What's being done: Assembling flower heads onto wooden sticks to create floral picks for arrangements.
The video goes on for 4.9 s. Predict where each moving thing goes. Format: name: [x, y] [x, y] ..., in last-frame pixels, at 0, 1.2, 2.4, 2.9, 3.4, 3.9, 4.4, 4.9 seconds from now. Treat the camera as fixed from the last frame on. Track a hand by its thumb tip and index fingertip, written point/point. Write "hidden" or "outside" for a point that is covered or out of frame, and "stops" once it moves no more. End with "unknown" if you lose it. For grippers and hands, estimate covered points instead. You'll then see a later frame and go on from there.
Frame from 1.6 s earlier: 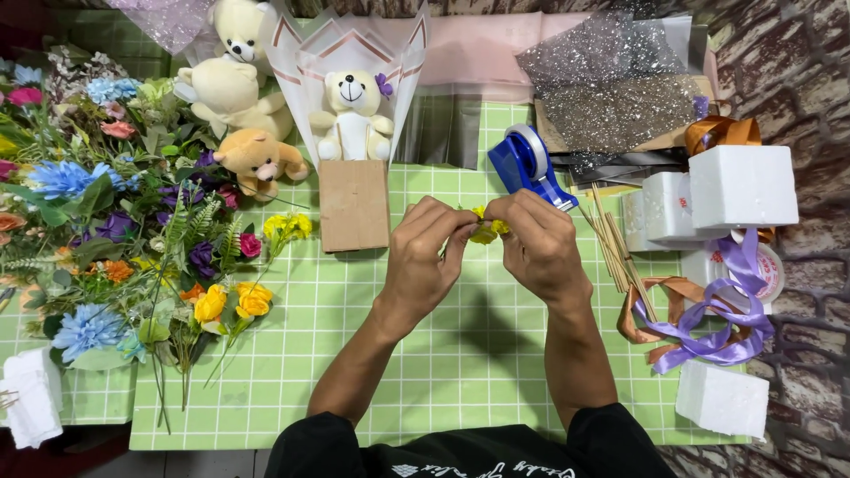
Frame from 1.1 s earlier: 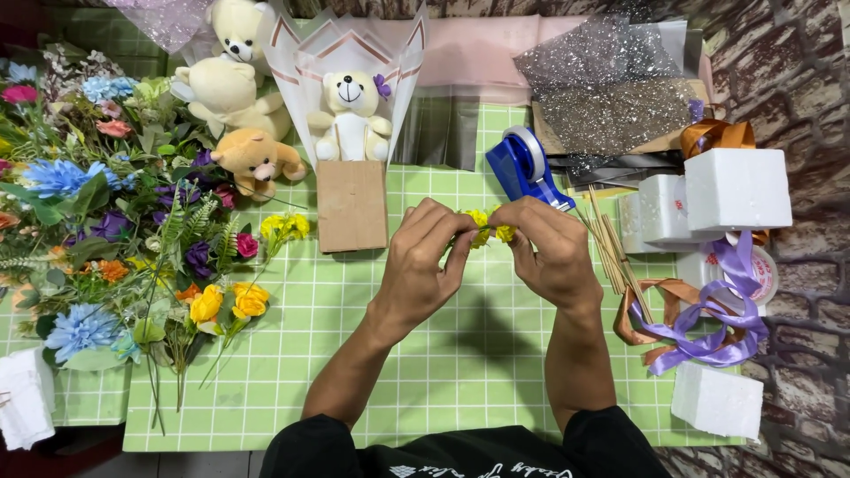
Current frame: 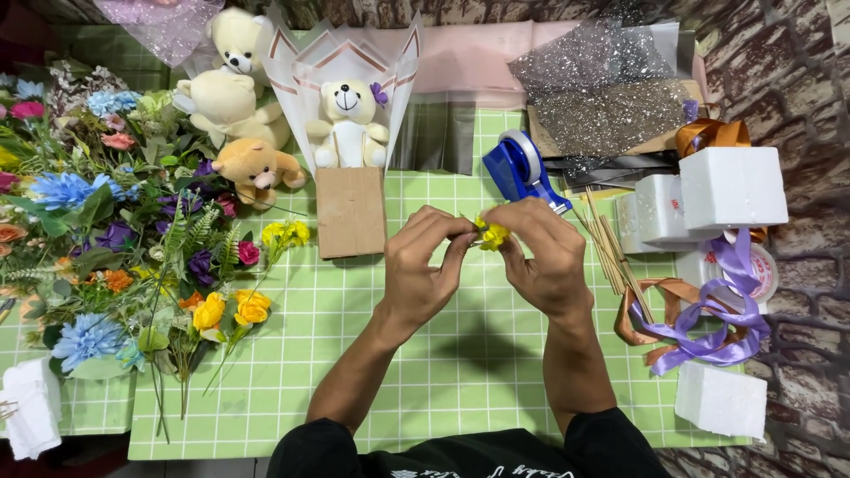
sprig with two yellow pompom flowers: [490, 235] [464, 205] [477, 220] [478, 225] [473, 234] [477, 220] stops
left hand: [472, 229]/[479, 234] [433, 212]/[441, 209] [454, 238]/[458, 240] [469, 242]/[472, 248] [461, 247]/[470, 245] [468, 246]/[481, 257] [464, 246]/[471, 246] [458, 239]/[463, 241]
right hand: [492, 226]/[480, 217] [449, 250]/[454, 261] [479, 232]/[477, 232] [485, 239]/[479, 242] [477, 238]/[470, 238] [475, 247]/[474, 248] [481, 246]/[473, 242] [483, 246]/[479, 239]

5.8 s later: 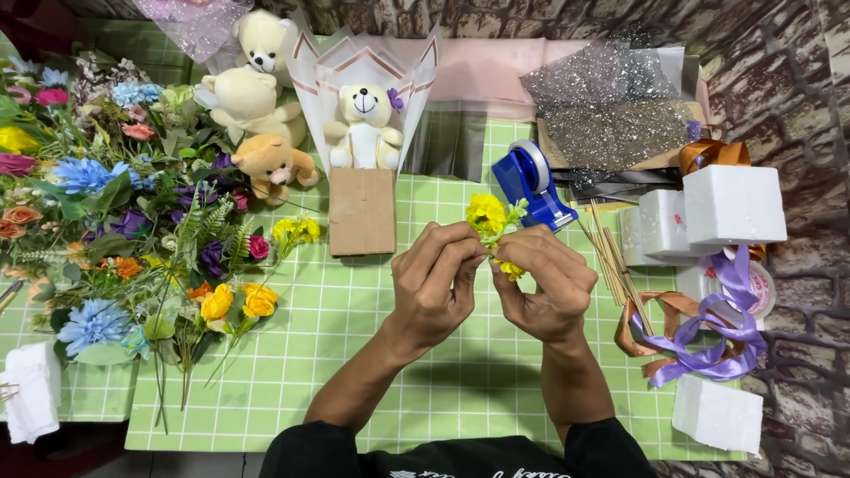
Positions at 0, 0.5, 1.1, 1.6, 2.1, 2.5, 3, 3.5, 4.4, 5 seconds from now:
sprig with two yellow pompom flowers: [491, 230] [496, 230] [491, 239] [490, 232] [494, 246] [490, 251] [490, 251] [484, 244] stops
left hand: [479, 245]/[489, 252] [484, 250]/[490, 250] [485, 261]/[493, 269] [485, 251]/[485, 248] [482, 259]/[484, 263] [479, 256]/[481, 263] [475, 254]/[480, 261] [476, 253]/[480, 263] [478, 258]/[483, 268] [480, 260]/[484, 261]
right hand: [492, 250]/[491, 261] [500, 243]/[498, 258] [501, 256]/[496, 271] [503, 245]/[496, 257] [502, 253]/[478, 282] [487, 261]/[495, 258] [496, 259]/[494, 257] [494, 257]/[491, 261] [498, 261]/[492, 272] [500, 256]/[496, 263]

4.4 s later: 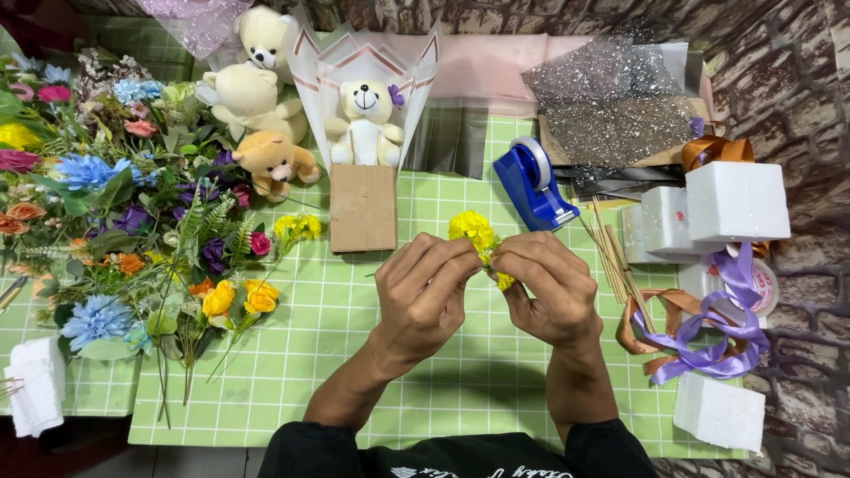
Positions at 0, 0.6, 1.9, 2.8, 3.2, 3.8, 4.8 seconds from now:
right hand: [497, 257]/[491, 268] [499, 253]/[494, 259] [500, 261]/[492, 271] [506, 257]/[497, 269] [512, 255]/[494, 273] [502, 252]/[496, 255] [497, 279]/[526, 228]

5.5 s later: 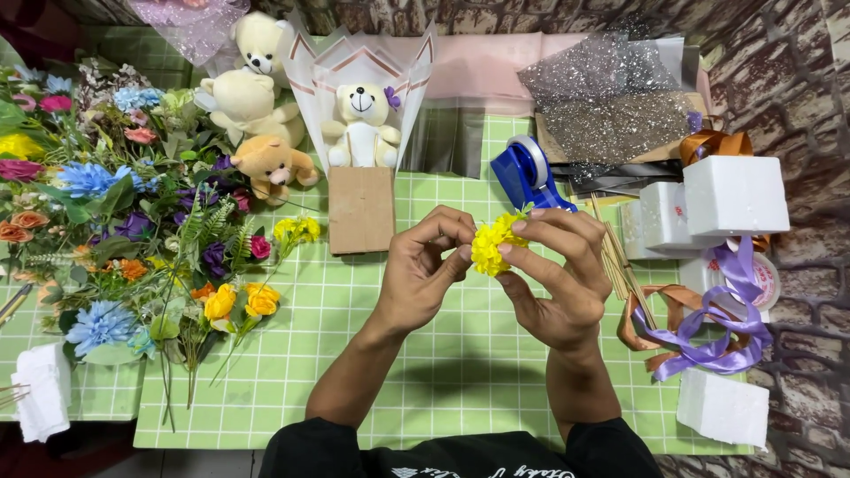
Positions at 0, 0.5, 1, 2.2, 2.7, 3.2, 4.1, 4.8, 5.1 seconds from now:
sprig with two yellow pompom flowers: [497, 244] [495, 250] [493, 248] [500, 262] [503, 266] [504, 264] [503, 273] [501, 280] [501, 280]
left hand: [474, 242]/[476, 248] [479, 248]/[479, 258] [496, 274]/[483, 259] [486, 264]/[491, 266] [488, 284]/[498, 268] [487, 272]/[493, 268] [489, 262]/[491, 269] stops
right hand: [493, 272]/[495, 252] [489, 256]/[496, 280] [494, 251]/[483, 261] [500, 269]/[498, 296] [507, 274]/[499, 301] [500, 273]/[499, 300] [515, 280]/[504, 305] stops

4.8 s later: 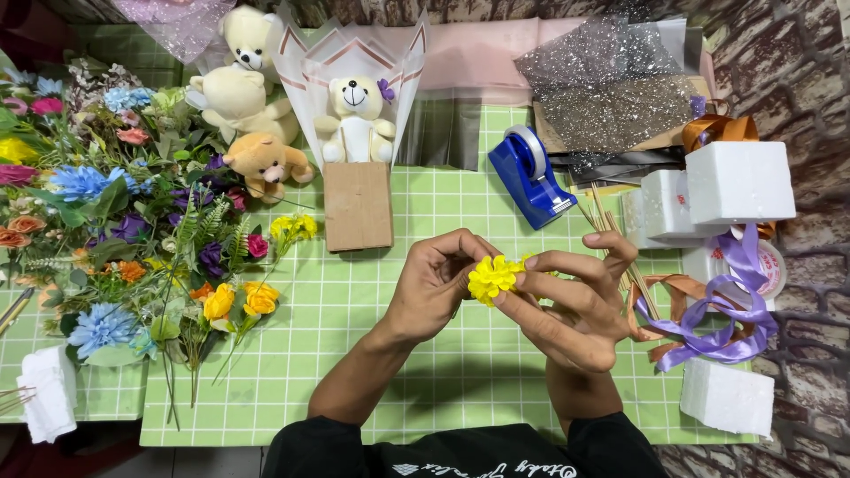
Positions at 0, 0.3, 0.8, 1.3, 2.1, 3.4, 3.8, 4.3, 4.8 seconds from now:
sprig with two yellow pompom flowers: [495, 278] [496, 277] [497, 282] [495, 280] [437, 197] [353, 232] [356, 236] [398, 215] [409, 187]
left hand: [488, 262]/[492, 269] [485, 259]/[493, 267] [488, 263]/[489, 273] [489, 263]/[490, 275] [421, 207]/[430, 184] [361, 252]/[359, 253] [385, 266]/[380, 268] [402, 250]/[401, 247] [410, 221]/[412, 228]
right hand: [503, 278]/[494, 309] [508, 280]/[496, 308] [516, 282]/[497, 310] [519, 272]/[495, 305] [435, 249]/[435, 243] [367, 269]/[360, 269] [386, 291]/[379, 289] [428, 249]/[420, 258] [468, 245]/[456, 221]

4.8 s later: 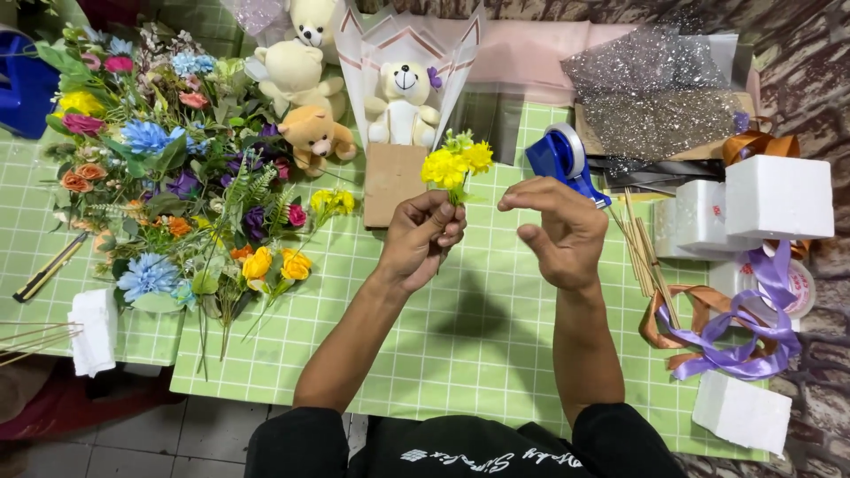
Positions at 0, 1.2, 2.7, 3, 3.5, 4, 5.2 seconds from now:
sprig with two yellow pompom flowers: [456, 170] [486, 187] [501, 204] [511, 217] [510, 207] [504, 197] [493, 178]
left hand: [453, 203]/[454, 209] [481, 218]/[489, 232] [488, 230]/[493, 250] [495, 236]/[499, 252] [497, 233]/[504, 248] [491, 225]/[500, 240] [485, 215]/[486, 225]
right hand: [515, 225]/[503, 203] [476, 221]/[502, 202] [515, 226]/[511, 216] [515, 234]/[512, 233] [518, 223]/[528, 221] [512, 225]/[519, 213] [502, 233]/[492, 208]

